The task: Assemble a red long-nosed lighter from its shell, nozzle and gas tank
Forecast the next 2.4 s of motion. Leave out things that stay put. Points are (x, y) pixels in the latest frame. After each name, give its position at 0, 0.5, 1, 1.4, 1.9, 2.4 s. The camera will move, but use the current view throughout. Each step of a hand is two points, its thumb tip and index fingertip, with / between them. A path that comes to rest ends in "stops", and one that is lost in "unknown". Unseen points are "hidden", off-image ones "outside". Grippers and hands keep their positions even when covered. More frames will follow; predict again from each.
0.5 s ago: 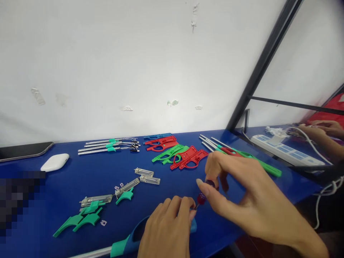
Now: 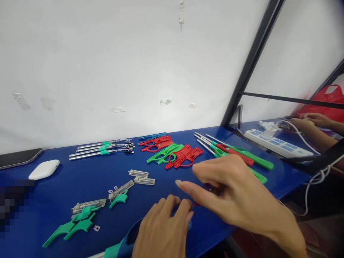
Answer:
screwdriver with red and purple handle: (209, 188) (201, 185) (195, 200) (198, 197) (198, 193) (195, 199)
right hand: (179, 184)/(222, 192) (177, 187)/(198, 191) (199, 186)/(189, 197) (173, 202)/(221, 189) (185, 188)/(207, 190) (198, 190)/(190, 202)

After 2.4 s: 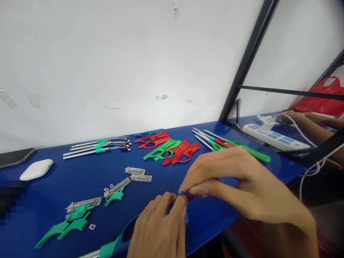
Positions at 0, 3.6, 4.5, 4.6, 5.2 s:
blue long-nosed lighter: (124, 239) (217, 165) stops
screwdriver with red and purple handle: (190, 196) (178, 180) stops
red lighter shell half: (183, 153) (185, 157) (150, 223) (152, 222) (157, 221)
metal nozzle with green collar and wires: (99, 150) (99, 150) hidden hidden (89, 150)
left hand: (176, 210)/(186, 204) (151, 220)/(163, 219) unknown
right hand: (192, 187)/(183, 199) (185, 164)/(189, 163) (167, 232)/(159, 236) (165, 238)/(158, 238) (172, 242)/(157, 237)

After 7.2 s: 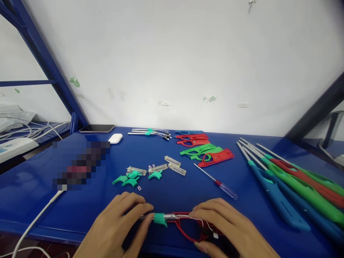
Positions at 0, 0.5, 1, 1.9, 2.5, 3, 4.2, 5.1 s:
red lighter shell half: (199, 225) (202, 225) (205, 226) (210, 228) (212, 228) (214, 231) (213, 227) (213, 228)
metal nozzle with green collar and wires: (159, 218) (159, 220) (157, 219) (154, 219) (154, 219) (156, 217) (160, 206) (160, 206)
green plastic trigger: (156, 175) (156, 175) (157, 174) (192, 223) (199, 228) (200, 227) (198, 220) (198, 220)
left hand: (148, 211)/(155, 208) (147, 168)/(150, 169) (148, 174)/(148, 180) (173, 218)/(181, 222) (175, 223)/(186, 226) (176, 223)/(187, 226) (166, 209)/(188, 220) (166, 209)/(184, 222)
right hand: (197, 241)/(186, 220) (199, 245)/(196, 213) unknown

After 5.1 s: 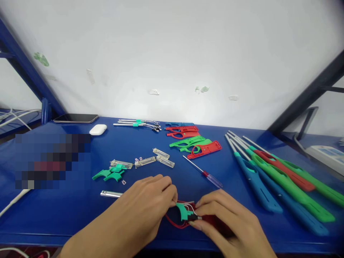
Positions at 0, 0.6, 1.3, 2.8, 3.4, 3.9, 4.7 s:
clear gas tank: (166, 161) (166, 161) (166, 161) (166, 161) (168, 164) (185, 168) (185, 168)
left hand: (152, 203)/(169, 214) (161, 219)/(172, 220) (159, 223)/(170, 220) (129, 162)/(140, 163) unknown
right hand: (192, 220)/(197, 221) (197, 218)/(201, 227) (191, 215)/(196, 217) (191, 190)/(184, 190) (185, 170)/(170, 165) (200, 173)/(182, 162) (193, 170)/(183, 169)

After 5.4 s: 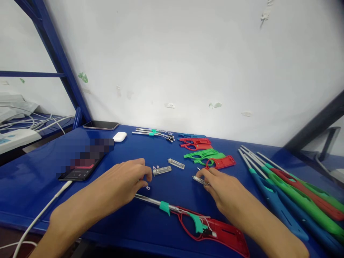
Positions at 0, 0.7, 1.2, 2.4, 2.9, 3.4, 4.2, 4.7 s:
clear gas tank: (200, 181) (200, 181) (194, 181) (197, 175) (197, 174) (199, 173) (193, 172) (188, 174)
small pale plastic clip: (148, 188) (161, 175) (171, 165) (184, 166) (185, 167) (185, 168) (188, 171) (183, 174)
left hand: (138, 182)/(146, 188) (155, 183)/(156, 188) (171, 166)/(170, 171) (184, 163)/(182, 168) (184, 166)/(182, 170) (186, 166)/(184, 167) (187, 165)/(168, 170) (182, 166)/(161, 184)
right hand: (206, 181)/(196, 179) (204, 182)/(195, 182) (192, 182)/(184, 181) (192, 178)/(185, 173) (191, 178)/(185, 173) (193, 175)/(188, 171) (193, 174)/(190, 176) (194, 173)/(183, 172)

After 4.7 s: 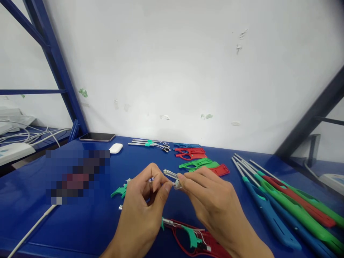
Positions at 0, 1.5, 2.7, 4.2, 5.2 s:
red lighter shell half: (206, 242) (217, 243) (217, 239) stops
metal nozzle with green collar and wires: (163, 222) (149, 215) stops
green plastic trigger: (193, 239) (200, 240) (200, 236) stops
clear gas tank: (179, 184) (224, 171) (219, 220) (218, 223) (216, 224)
small pale plastic clip: (174, 184) (215, 164) (206, 218) (204, 220) (204, 221)
left hand: (173, 177)/(153, 196) (201, 225)/(203, 240) (194, 215)/(201, 228) (196, 217)/(202, 231) (197, 217)/(202, 233)
right hand: (186, 183)/(175, 183) (220, 174)/(214, 168) (224, 224)/(213, 225) (224, 224)/(220, 233) (225, 223)/(217, 227)

